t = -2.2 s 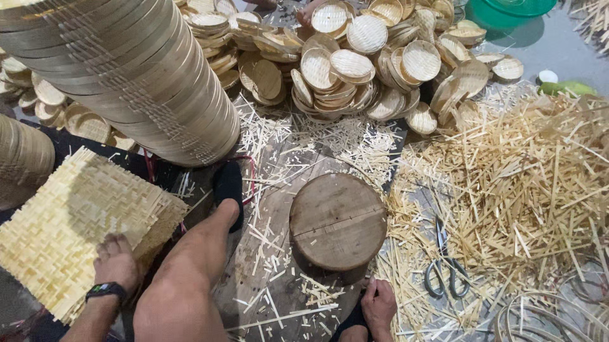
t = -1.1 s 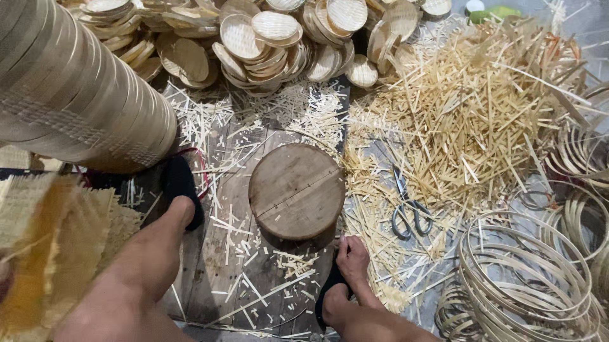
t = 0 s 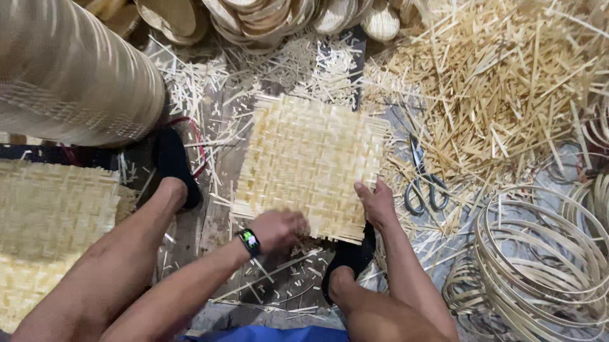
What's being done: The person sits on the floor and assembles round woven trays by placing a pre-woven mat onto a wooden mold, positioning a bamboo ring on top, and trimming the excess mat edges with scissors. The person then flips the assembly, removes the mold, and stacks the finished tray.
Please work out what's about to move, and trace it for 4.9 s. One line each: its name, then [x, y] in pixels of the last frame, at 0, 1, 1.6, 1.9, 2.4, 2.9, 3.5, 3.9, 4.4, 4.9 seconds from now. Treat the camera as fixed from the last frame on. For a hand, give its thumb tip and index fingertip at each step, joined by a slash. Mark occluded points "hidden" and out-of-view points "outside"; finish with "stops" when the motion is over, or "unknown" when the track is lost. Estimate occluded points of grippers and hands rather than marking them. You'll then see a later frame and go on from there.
woven bamboo mat: [310, 168] [347, 194] [310, 172] [301, 169] [291, 161] [306, 164] stops
bamboo ring: hidden hidden hidden hidden [556, 264] [462, 113] [334, 141] [340, 128] [306, 150] [309, 172]
left hand: [298, 229]/[301, 222] [319, 235]/[319, 232] [261, 177]/[254, 172] [255, 174]/[247, 169] [245, 167]/[220, 142] [368, 169]/[381, 161] [238, 121]/[261, 133] [244, 132]/[252, 158] [238, 153]/[239, 140] [258, 174]/[253, 166]
right hand: [356, 184]/[359, 181] [311, 215]/[314, 190] [326, 205]/[333, 177] [473, 239]/[504, 237] [523, 277]/[524, 271] [460, 138]/[458, 137] [443, 92]/[417, 112] [448, 91]/[424, 115] [372, 152]/[373, 137] [365, 171]/[367, 157]

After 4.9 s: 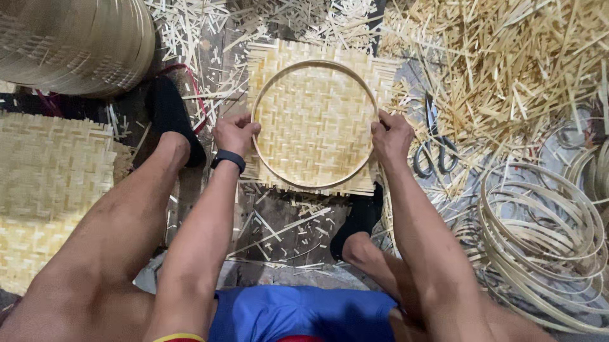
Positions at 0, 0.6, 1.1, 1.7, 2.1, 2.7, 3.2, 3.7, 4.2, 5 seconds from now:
woven bamboo mat: [316, 119] [316, 119] [316, 119] [316, 119] [327, 98] [317, 96] [319, 107] [321, 106] [319, 107] [312, 113]
left hand: [256, 126]/[249, 116] [261, 121]/[257, 117] [260, 123]/[254, 118] [277, 103]/[268, 83] [326, 60]/[327, 61] [326, 55]/[317, 69] [331, 57]/[312, 74] [330, 55]/[308, 75] [318, 49]/[304, 66] [267, 77]/[261, 99]
right hand: [376, 125]/[378, 109] [377, 120]/[381, 116] [375, 123]/[379, 121] [320, 150]/[338, 119] [286, 176]/[293, 141] [338, 61]/[337, 66] [362, 82]/[359, 107] [367, 81]/[361, 105] [364, 84]/[359, 105] [362, 86]/[360, 108]

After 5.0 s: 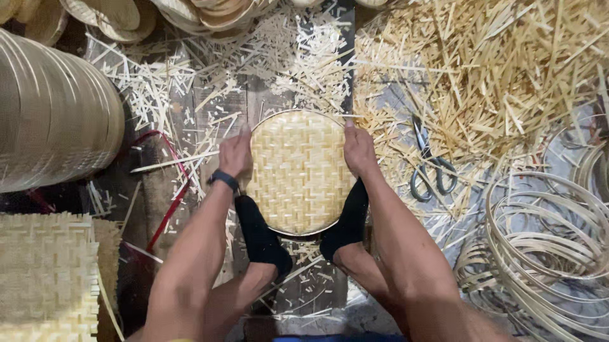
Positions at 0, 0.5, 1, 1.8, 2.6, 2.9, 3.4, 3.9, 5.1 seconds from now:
woven bamboo mat: [298, 172] [301, 182] [301, 182] [309, 189] [315, 184] [309, 182] [306, 176] [307, 179] [306, 188]
round wooden mold: hidden hidden hidden hidden [316, 183] [309, 180] [306, 176] [307, 179] [305, 185]
bamboo ring: [298, 172] [301, 183] [301, 183] [309, 189] [315, 183] [309, 180] [306, 176] [307, 179] [306, 185]
metal scissors: [428, 163] [428, 163] [428, 163] [428, 163] [428, 163] [421, 166] [420, 189] [370, 169] [386, 177]
left hand: [247, 128]/[245, 147] [228, 136]/[219, 135] outside [251, 163]/[248, 166] [264, 157]/[249, 150] [346, 158]/[295, 146] [340, 186]/[325, 154] [338, 189]/[325, 155] [334, 210]/[323, 182]
right hand: [348, 122]/[349, 143] [379, 125]/[377, 135] [513, 192]/[536, 200] [356, 186]/[363, 188] [394, 183]/[388, 179] [415, 193]/[437, 180] [412, 211]/[415, 203] [374, 182]/[390, 165] [385, 188]/[401, 183]

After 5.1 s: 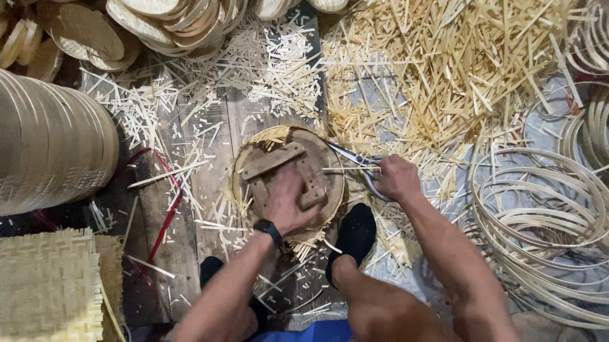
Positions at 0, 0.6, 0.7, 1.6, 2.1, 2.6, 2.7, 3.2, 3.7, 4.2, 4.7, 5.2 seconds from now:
metal scissors: [364, 165] [356, 160] [341, 154] [372, 164] [354, 165] [357, 163] [354, 164] [354, 162] [358, 164] [355, 158] [353, 159] [347, 155]
left hand: [316, 203]/[303, 177] [323, 201]/[295, 171] [323, 202]/[295, 171] [314, 188]/[268, 164] [321, 194]/[285, 160] [314, 215]/[301, 166] [313, 218]/[304, 167] [299, 226]/[311, 180] [323, 194]/[291, 168] [325, 208]/[302, 174] [312, 224]/[307, 186] [295, 233]/[307, 194]
right hand: [366, 177]/[383, 170] [358, 171]/[378, 156] [350, 171]/[370, 153] [371, 178]/[390, 174] [356, 178]/[370, 174] [367, 170]/[375, 167] [366, 166]/[372, 163] [358, 173]/[366, 162] [357, 175]/[368, 161] [357, 170]/[373, 164] [356, 169]/[374, 158] [358, 167]/[371, 156]

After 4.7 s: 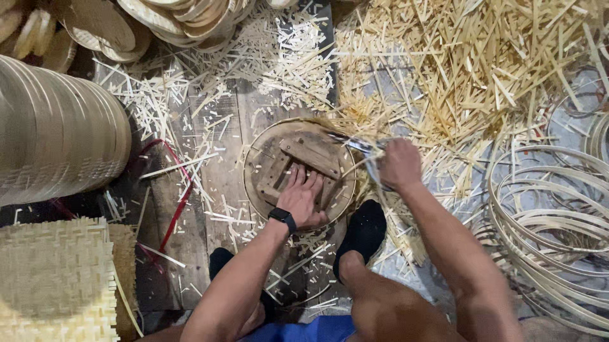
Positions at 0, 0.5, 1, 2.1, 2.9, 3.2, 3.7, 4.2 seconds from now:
round wooden mold: [300, 174] [299, 176] [299, 176] [287, 186] [273, 173] [276, 170] [278, 158] [291, 150]
bamboo ring: [300, 174] [299, 176] [299, 176] [284, 185] [277, 173] [280, 171] [281, 158] [292, 150]
metal scissors: [365, 149] [360, 146] [365, 147] [416, 138] stops
left hand: [322, 215]/[318, 176] [305, 224]/[318, 185] [299, 221]/[315, 191] [325, 140]/[318, 134] [236, 135]/[234, 134] [237, 150]/[229, 151] [234, 179]/[236, 181] [270, 198]/[265, 199]
right hand: [369, 160]/[388, 148] [370, 157]/[385, 147] [367, 158]/[389, 148] [335, 182]/[338, 185] [332, 184]/[338, 179] [334, 182]/[340, 180] [336, 168]/[340, 165] [342, 171]/[344, 172]

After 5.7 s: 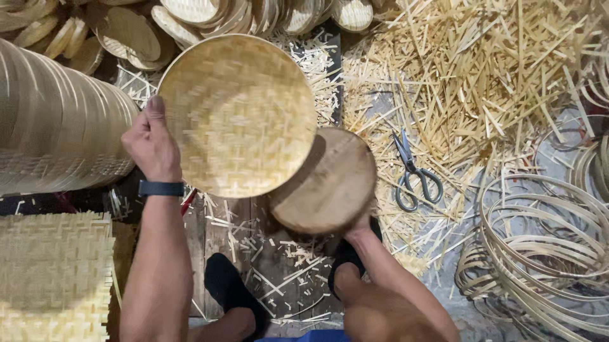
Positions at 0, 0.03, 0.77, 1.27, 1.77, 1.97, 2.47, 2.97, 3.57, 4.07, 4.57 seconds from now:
woven bamboo mat: [236, 116] [239, 117] [280, 160] [209, 43] hidden hidden hidden hidden hidden outside outside
round wooden mold: [324, 181] [319, 176] [284, 172] [259, 169] stops
bamboo ring: [236, 116] [239, 117] [280, 160] [209, 43] hidden hidden hidden hidden hidden outside outside
left hand: [156, 100]/[169, 127] [154, 98]/[165, 134] [316, 185]/[308, 171] [166, 148]/[180, 128] unknown
right hand: [361, 185]/[340, 178] [358, 183]/[336, 176] [346, 213]/[347, 215] [343, 195]/[344, 198] [341, 195]/[342, 195] [341, 192]/[341, 192] [341, 189]/[340, 189] [339, 184]/[337, 183] [338, 180]/[339, 178] [338, 179]/[337, 179] [341, 182]/[342, 181]

